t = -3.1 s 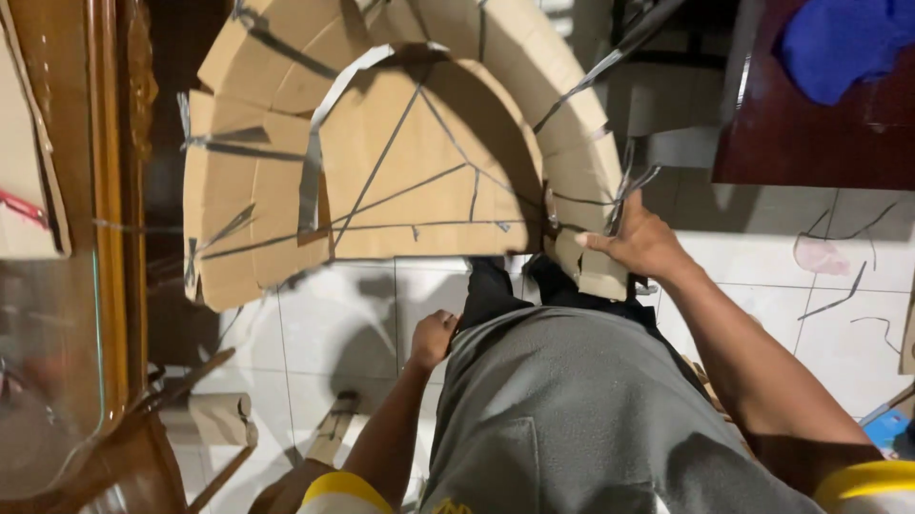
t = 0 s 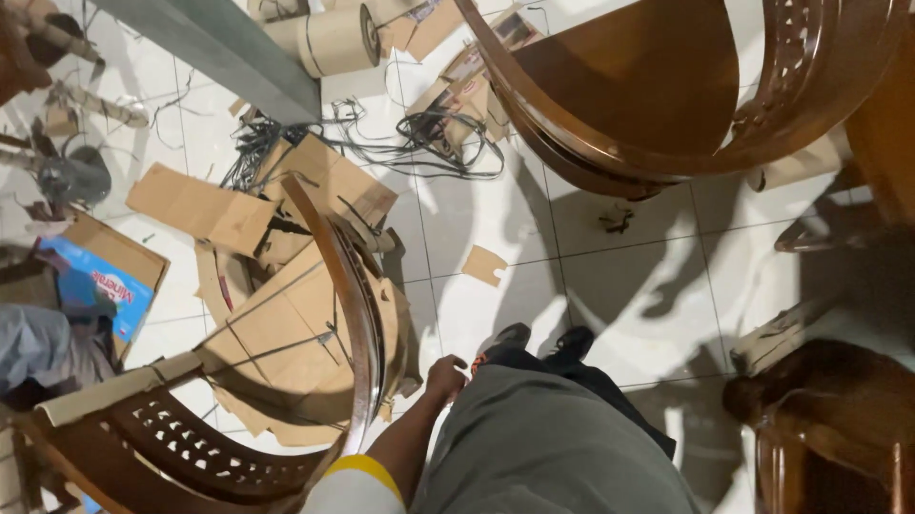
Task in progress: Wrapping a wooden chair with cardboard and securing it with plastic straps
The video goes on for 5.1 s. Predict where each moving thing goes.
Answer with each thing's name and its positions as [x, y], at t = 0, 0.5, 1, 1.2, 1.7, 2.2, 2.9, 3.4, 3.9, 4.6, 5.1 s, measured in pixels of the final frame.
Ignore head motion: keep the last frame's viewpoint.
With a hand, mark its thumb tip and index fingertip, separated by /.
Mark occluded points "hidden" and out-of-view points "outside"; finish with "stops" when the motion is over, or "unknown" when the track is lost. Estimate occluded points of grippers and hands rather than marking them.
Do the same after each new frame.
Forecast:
left hand: [465, 378]/[465, 366] [498, 368]/[494, 365] [525, 343]/[521, 342] [527, 329]/[520, 329] [502, 312]/[499, 309] [519, 281]/[515, 288] [704, 346]/[667, 336] [835, 483]/[815, 474] outside outside outside

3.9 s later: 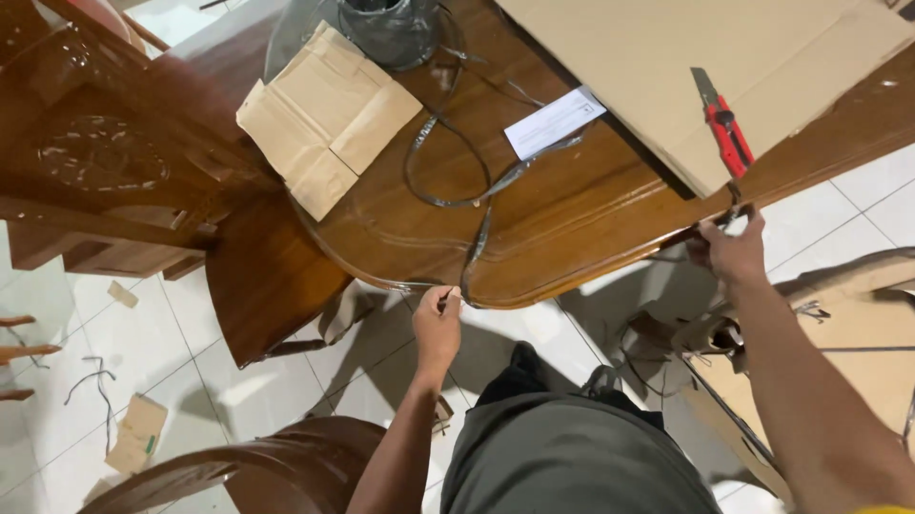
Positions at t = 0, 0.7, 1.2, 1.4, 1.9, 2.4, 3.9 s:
black plastic strap: [479, 236] [534, 193] [538, 228] [552, 260] [559, 254] [546, 265] [511, 299]
left hand: [454, 293]/[458, 293] [484, 237]/[482, 243] [529, 262]/[524, 245] [542, 276]/[546, 267] [521, 290]/[521, 288] [536, 320]/[545, 309] [534, 335]/[535, 309]
right hand: [705, 223]/[746, 209] [607, 371]/[592, 374] [644, 383]/[638, 370] [632, 375]/[623, 362] [623, 362]/[614, 353] [595, 331]/[595, 315] [548, 354]/[549, 364]

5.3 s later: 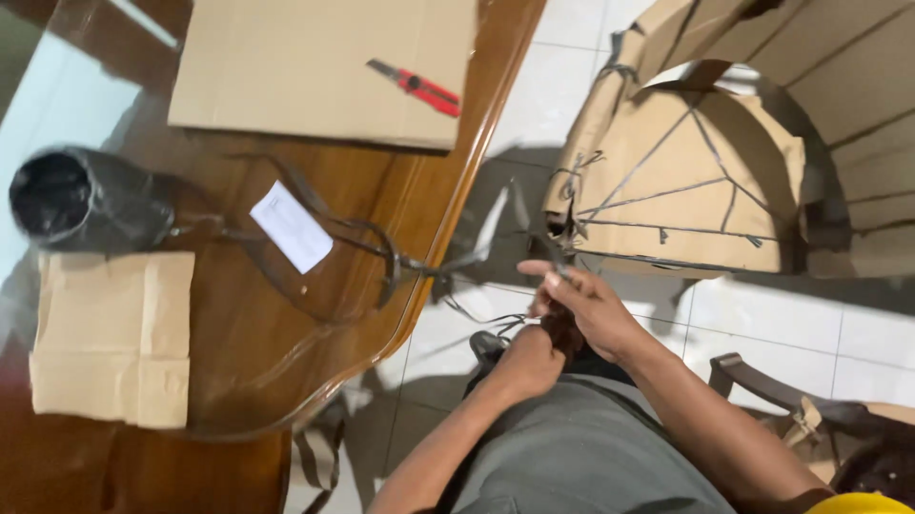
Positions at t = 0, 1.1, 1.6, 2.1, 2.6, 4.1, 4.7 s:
black plastic strap: [472, 260] [656, 165] [586, 210] [518, 183] [627, 127] [655, 52] [739, 47]
left hand: [556, 353]/[549, 366] [641, 134]/[654, 140] [515, 200]/[524, 211] [556, 180]/[562, 175] [578, 102]/[576, 117] [642, 65]/[650, 65] [737, 31]/[738, 37]
right hand: [550, 275]/[524, 263] [689, 184]/[672, 194] [618, 203]/[613, 208] [583, 211]/[572, 207] [655, 143]/[643, 160] [675, 39]/[662, 41] [748, 32]/[746, 25]

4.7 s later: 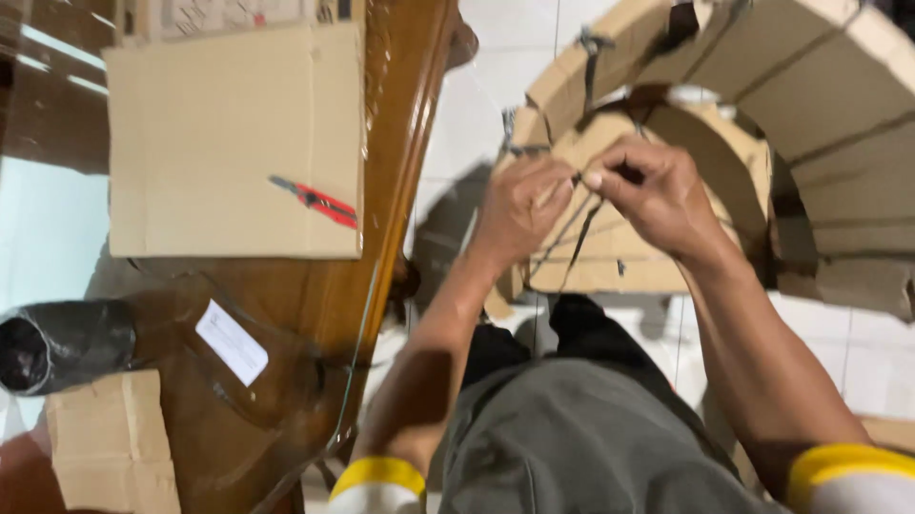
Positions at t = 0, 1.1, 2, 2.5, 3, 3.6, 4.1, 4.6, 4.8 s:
black plastic strap: [579, 193] [634, 402] [708, 392] [618, 376] [589, 398] [565, 417] [564, 420] [564, 437] [569, 425]
left hand: [572, 179]/[578, 181] [634, 406]/[628, 409] [618, 434]/[610, 435] [502, 360]/[501, 373] [487, 377]/[489, 384] [536, 429]/[539, 445] [538, 428]/[538, 436] [560, 458]/[563, 439] [553, 430]/[559, 421]
right hand: [586, 176]/[584, 168] [651, 400]/[665, 392] outside unknown

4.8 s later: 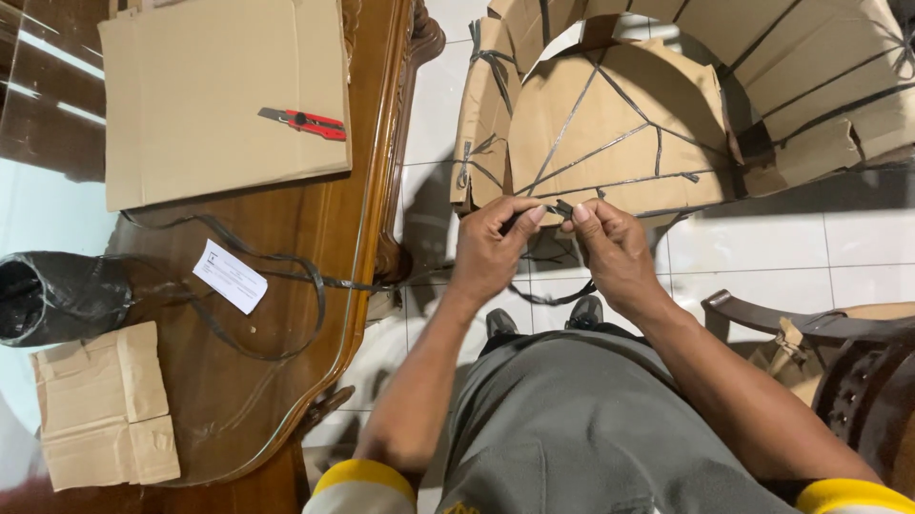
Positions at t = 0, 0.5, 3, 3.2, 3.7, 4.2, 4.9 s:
black plastic strap: [558, 211] [564, 197] [511, 262] [493, 266] [467, 240] [447, 260] [374, 303]
left hand: [543, 209]/[548, 206] [555, 191]/[571, 195] [503, 245]/[487, 270] [504, 240]/[492, 270] [430, 244]/[433, 261] [456, 258]/[459, 263] [271, 290]/[241, 314]
right hand: [578, 206]/[560, 227] [567, 196]/[548, 220] [563, 237]/[549, 184] [508, 257]/[494, 231] [517, 236]/[511, 238] [459, 265]/[442, 231] [451, 262]/[461, 269]

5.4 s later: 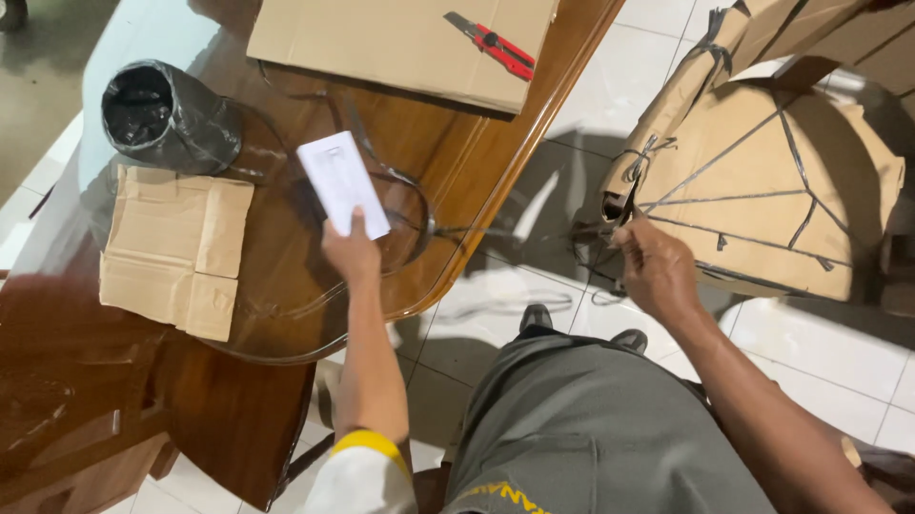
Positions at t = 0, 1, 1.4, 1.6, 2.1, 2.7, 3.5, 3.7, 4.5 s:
black plastic strap: [500, 236] [476, 220] [483, 216] [474, 217] [514, 149] [479, 185] [447, 96] [469, 108] [437, 210]
white paper slip: [343, 186] [276, 285] stops
left hand: [356, 209]/[345, 217] [595, 204]/[601, 182] [594, 185]/[602, 169] [588, 182]/[598, 150] [530, 157]/[525, 84] [278, 198]/[270, 164] [387, 122]/[380, 153] [361, 127]/[338, 159] [440, 193]/[415, 203]
right hand: [617, 238]/[618, 249] [629, 190]/[608, 210] [615, 173]/[592, 193] [600, 158]/[577, 185] [577, 37]/[571, 63] outside/[612, 24] outside outside [494, 197]/[521, 151]

